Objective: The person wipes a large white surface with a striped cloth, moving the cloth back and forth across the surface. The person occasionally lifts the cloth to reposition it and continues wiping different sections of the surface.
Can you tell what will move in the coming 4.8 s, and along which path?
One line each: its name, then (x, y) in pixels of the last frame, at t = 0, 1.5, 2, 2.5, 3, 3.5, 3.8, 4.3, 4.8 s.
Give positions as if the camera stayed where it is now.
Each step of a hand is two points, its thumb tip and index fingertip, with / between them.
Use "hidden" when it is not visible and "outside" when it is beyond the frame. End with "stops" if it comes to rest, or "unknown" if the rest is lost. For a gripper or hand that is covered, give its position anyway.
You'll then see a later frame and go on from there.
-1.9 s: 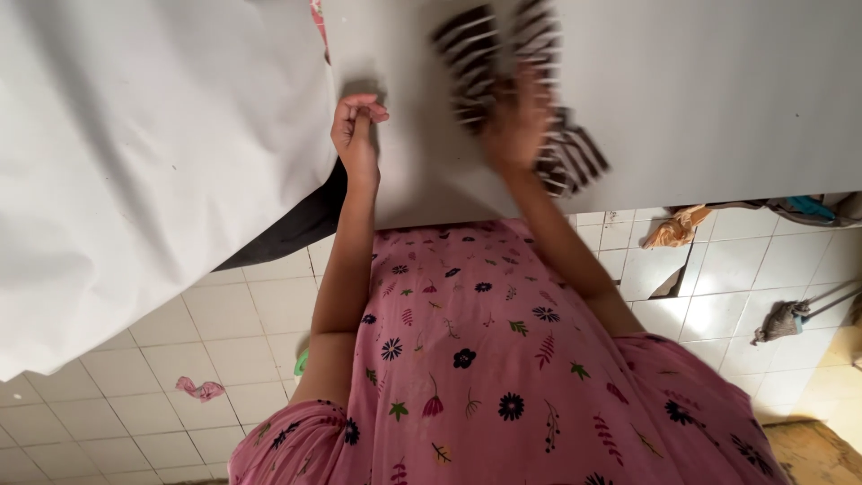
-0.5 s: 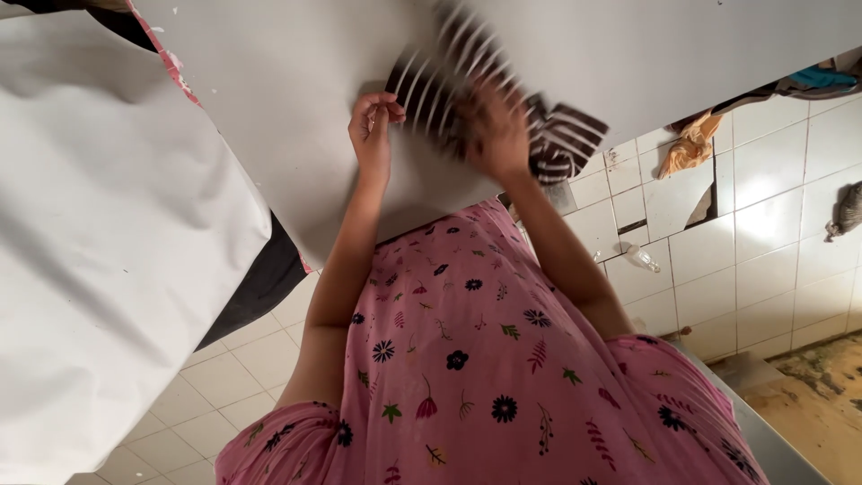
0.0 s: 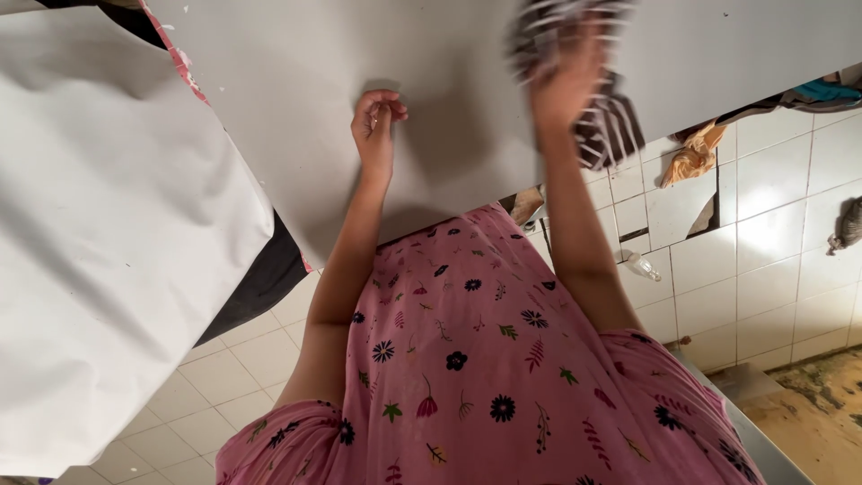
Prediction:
brown and white striped cloth: (576, 65) (494, 87) (533, 3) (618, 32) (451, 95) (504, 2) (470, 128) (428, 50) (519, 50)
left hand: (387, 104)/(396, 93) (372, 99)/(380, 88) (367, 98)/(375, 86) (361, 105)/(368, 95) (350, 101)/(354, 88) (329, 107)/(334, 95) (320, 103)/(325, 92) (321, 109)/(324, 94) (313, 112)/(317, 99)
right hand: (563, 69)/(556, 25) (477, 112)/(462, 77) outside (592, 50)/(589, 15) (434, 121)/(411, 84) (476, 11)/outside (453, 157)/(437, 122) (411, 65)/(414, 33) (498, 67)/(484, 28)

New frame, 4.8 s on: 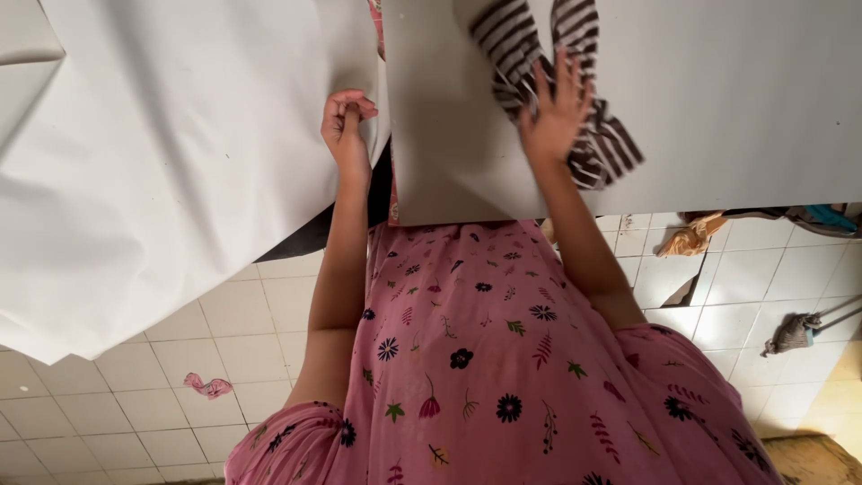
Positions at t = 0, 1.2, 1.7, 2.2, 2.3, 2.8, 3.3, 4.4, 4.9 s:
brown and white striped cloth: (558, 92) (589, 146) (544, 157) (496, 132) (514, 102) (530, 124) (595, 131) (542, 66) (447, 107)
left hand: (352, 104)/(361, 93) (378, 101)/(389, 94) (411, 106)/(423, 99) (412, 105)/(424, 100) (412, 104)/(425, 99) (419, 106)/(432, 100) (408, 101)/(420, 94) (374, 102)/(384, 93) (361, 106)/(369, 95)
right hand: (533, 102)/(531, 62) (558, 157)/(567, 122) (533, 160)/(537, 135) (474, 139)/(468, 108) (506, 109)/(504, 83) (522, 135)/(521, 93) (564, 141)/(593, 108) (526, 85)/(522, 73) (427, 124)/(421, 91)

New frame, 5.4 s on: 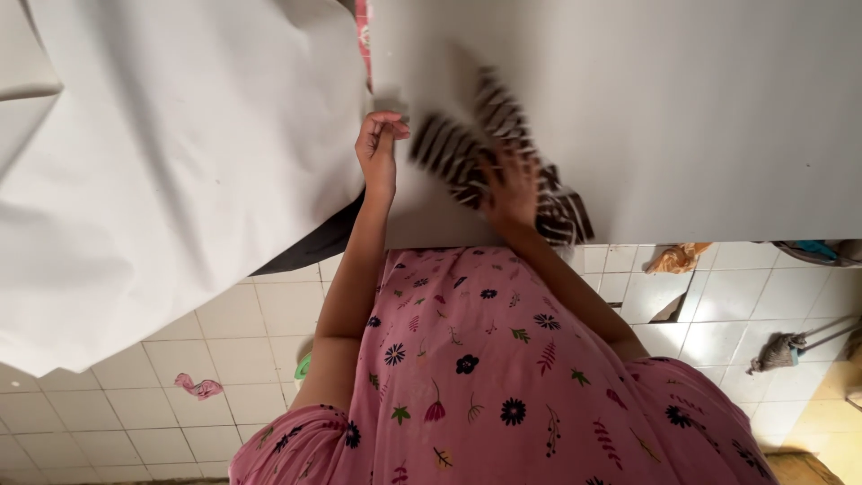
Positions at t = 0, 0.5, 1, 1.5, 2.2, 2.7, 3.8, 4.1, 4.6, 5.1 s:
brown and white striped cloth: (504, 168) (576, 142) (542, 84) (583, 132) (584, 148) (601, 153) (562, 172) (667, 158) (640, 140) (554, 138)
left hand: (388, 124)/(398, 117) (383, 116)/(396, 110) (389, 114)/(399, 105) (387, 105)/(397, 100) (399, 110)/(410, 102) (399, 108)/(412, 104) (414, 110)/(426, 106) (418, 109)/(431, 102) (420, 103)/(432, 97) (407, 98)/(418, 92)
right hand: (487, 183)/(481, 148) (552, 147)/(560, 114) (513, 88)/(521, 49) (559, 141)/(569, 111) (561, 153)/(568, 123) (581, 158)/(589, 136) (553, 181)/(559, 154) (642, 166)/(669, 140) (610, 138)/(623, 112) (535, 143)/(538, 110)

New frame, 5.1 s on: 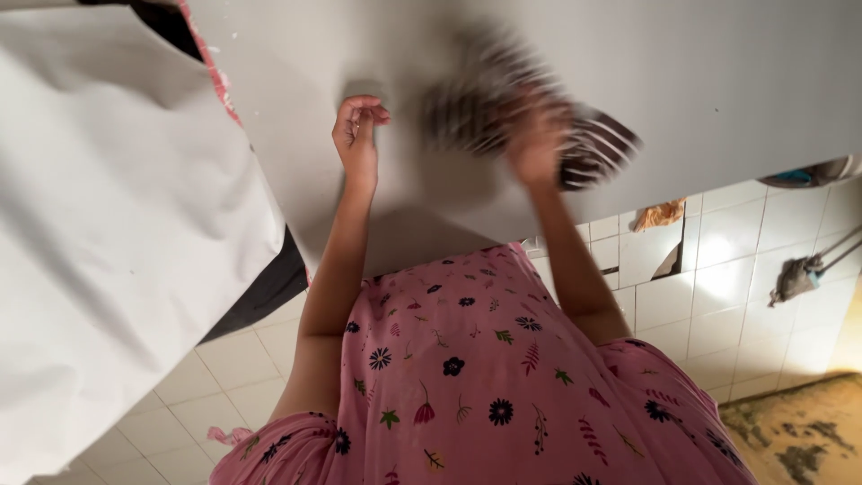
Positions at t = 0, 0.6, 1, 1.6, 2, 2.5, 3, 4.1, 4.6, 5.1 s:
brown and white striped cloth: (528, 119) (482, 79) (435, 55) (455, 31) (531, 63) (492, 136) (468, 148) (418, 220) (538, 305) (582, 377)
left hand: (369, 110)/(378, 101) (349, 118)/(355, 103) (335, 121)/(342, 107) (327, 120)/(332, 107) (322, 123)/(326, 109) (316, 123)/(321, 110) (328, 120)/(334, 110) (374, 163)/(384, 159) (473, 234)/(485, 238) (539, 297)/(549, 301)
right hand: (510, 127)/(507, 94) (467, 103)/(444, 75) (416, 82)/(396, 42) (410, 42)/(398, 7) (499, 74)/(491, 34) (494, 142)/(485, 121) (466, 158)/(452, 132) (433, 241)/(421, 225) (543, 330)/(549, 308) (582, 400)/(592, 381)

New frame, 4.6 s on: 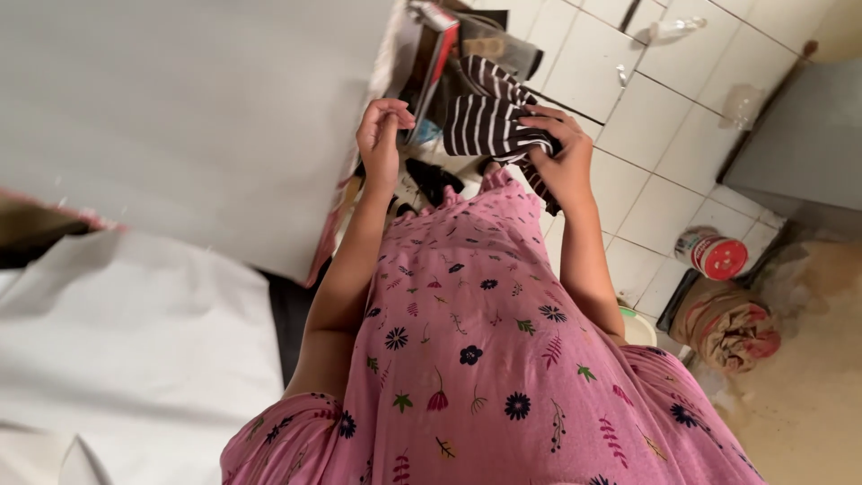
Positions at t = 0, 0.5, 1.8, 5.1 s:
brown and white striped cloth: (509, 128) (620, 164) (757, 21) outside
left hand: (393, 112)/(405, 106) (518, 117)/(531, 111) (646, 31)/(659, 21) outside
right hand: (535, 149)/(520, 123) (637, 187)/(632, 160) (790, 40)/(784, 4) outside

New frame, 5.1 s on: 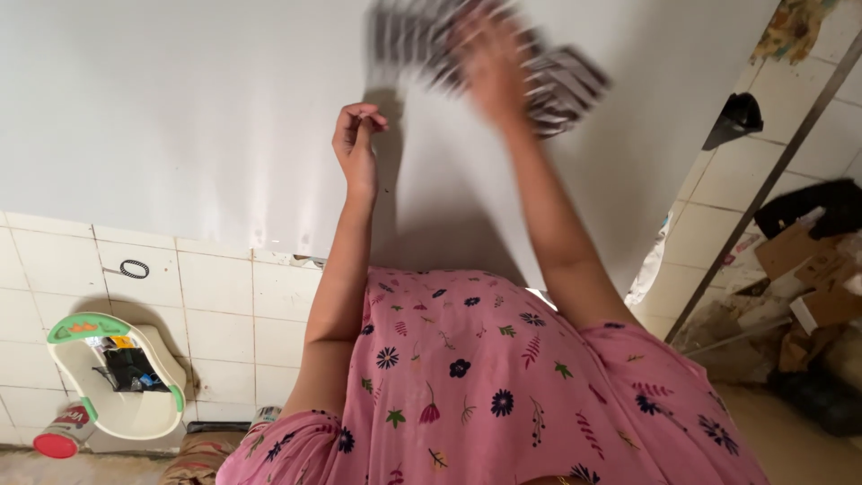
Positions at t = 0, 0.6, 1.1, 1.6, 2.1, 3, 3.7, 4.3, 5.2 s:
brown and white striped cloth: (488, 57) (457, 107) (609, 99) (625, 142) (492, 152) (594, 21) (544, 5) (559, 19) outside
left hand: (367, 117)/(376, 106) (372, 114)/(381, 102) (373, 120)/(384, 110) (382, 115)/(394, 105) (389, 116)/(399, 108) (365, 139)/(368, 124) (361, 134)/(365, 121) (344, 129)/(347, 116) (364, 111)/(369, 99)
right hand: (477, 59)/(470, 25) (446, 111)/(427, 82) (586, 94)/(591, 89) (595, 144)/(616, 111) (477, 174)/(470, 144) (556, 29)/outside (513, 27)/outside (539, 46)/outside outside

